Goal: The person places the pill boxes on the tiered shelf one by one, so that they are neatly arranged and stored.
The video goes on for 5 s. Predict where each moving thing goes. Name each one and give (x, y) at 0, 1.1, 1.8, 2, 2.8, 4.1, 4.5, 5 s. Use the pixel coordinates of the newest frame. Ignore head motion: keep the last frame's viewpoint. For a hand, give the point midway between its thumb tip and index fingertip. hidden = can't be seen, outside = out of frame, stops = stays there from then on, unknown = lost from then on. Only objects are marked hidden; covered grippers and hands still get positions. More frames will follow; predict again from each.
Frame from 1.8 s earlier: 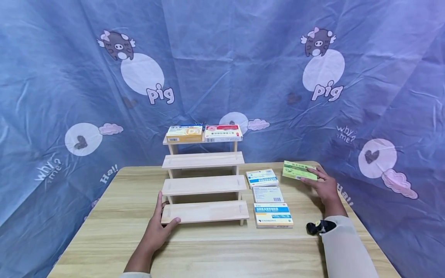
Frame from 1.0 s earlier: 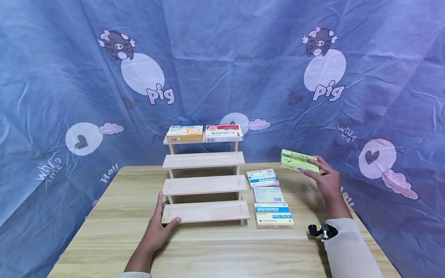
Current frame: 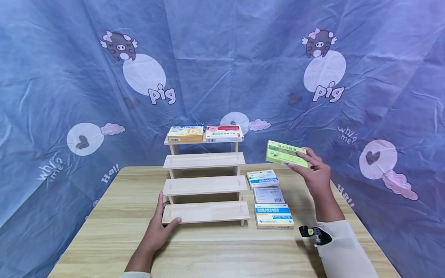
green pill box: (287, 154) (253, 149) (224, 157) (216, 161) (191, 160) (186, 159) stops
right hand: (303, 159) (268, 153) (236, 163) (227, 165) (201, 163) (194, 159) (194, 159) (201, 163)

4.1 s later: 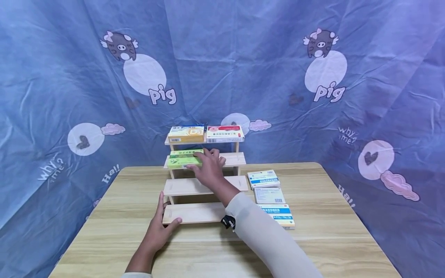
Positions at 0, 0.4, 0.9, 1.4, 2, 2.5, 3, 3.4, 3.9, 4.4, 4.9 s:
right hand: (195, 160) (195, 160) (202, 163) (215, 169) (242, 178) (265, 181) (278, 194) (288, 206) (292, 211) (295, 218) (294, 222)

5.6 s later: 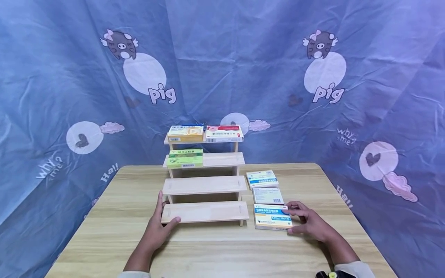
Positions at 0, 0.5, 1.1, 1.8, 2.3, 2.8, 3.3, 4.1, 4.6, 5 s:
blue, white and yellow pill box: (273, 217) (273, 217) (275, 216) (279, 213) (280, 209) (279, 206) (278, 197) (273, 179) (267, 170) (256, 163)
right hand: (292, 223) (292, 224) (295, 223) (301, 219) (302, 216) (301, 210) (300, 202) (296, 185) (288, 173) (277, 167)

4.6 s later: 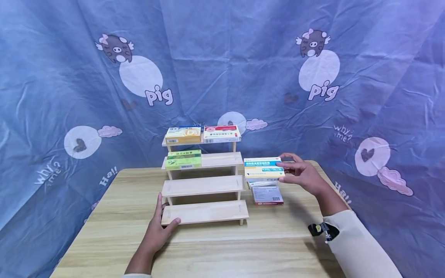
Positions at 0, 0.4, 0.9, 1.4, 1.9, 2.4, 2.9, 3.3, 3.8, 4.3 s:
blue, white and yellow pill box: (264, 168) (254, 162) (241, 159) (232, 159) (225, 157) stops
right hand: (286, 171) (275, 166) (261, 161) (251, 160) (244, 159) (241, 159) (241, 159) (242, 158) stops

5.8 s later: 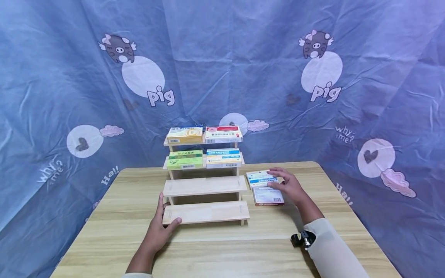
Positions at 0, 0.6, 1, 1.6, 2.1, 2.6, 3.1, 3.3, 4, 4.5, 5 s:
white pill box with red side: (268, 196) (268, 196) (268, 196) (268, 196) (268, 196) (268, 196) (268, 196) (268, 196) (268, 194) (270, 189) (274, 183)
right hand: (275, 179) (282, 185) (287, 187) (287, 193) (286, 196) (284, 199) (283, 202) (284, 202) (285, 199) (287, 195) (290, 190)

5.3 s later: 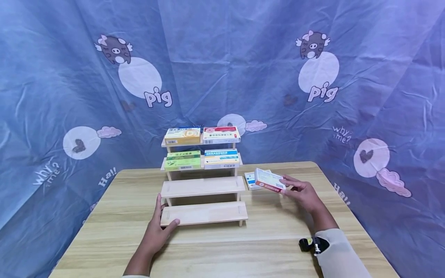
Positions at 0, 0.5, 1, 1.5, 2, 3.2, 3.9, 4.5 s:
white pill box with red side: (270, 181) (269, 177) (263, 171) (248, 164) (233, 164) (192, 192) (185, 187) (180, 186)
right hand: (289, 188) (288, 185) (284, 179) (268, 169) (253, 169) (209, 197) (200, 192) (195, 190)

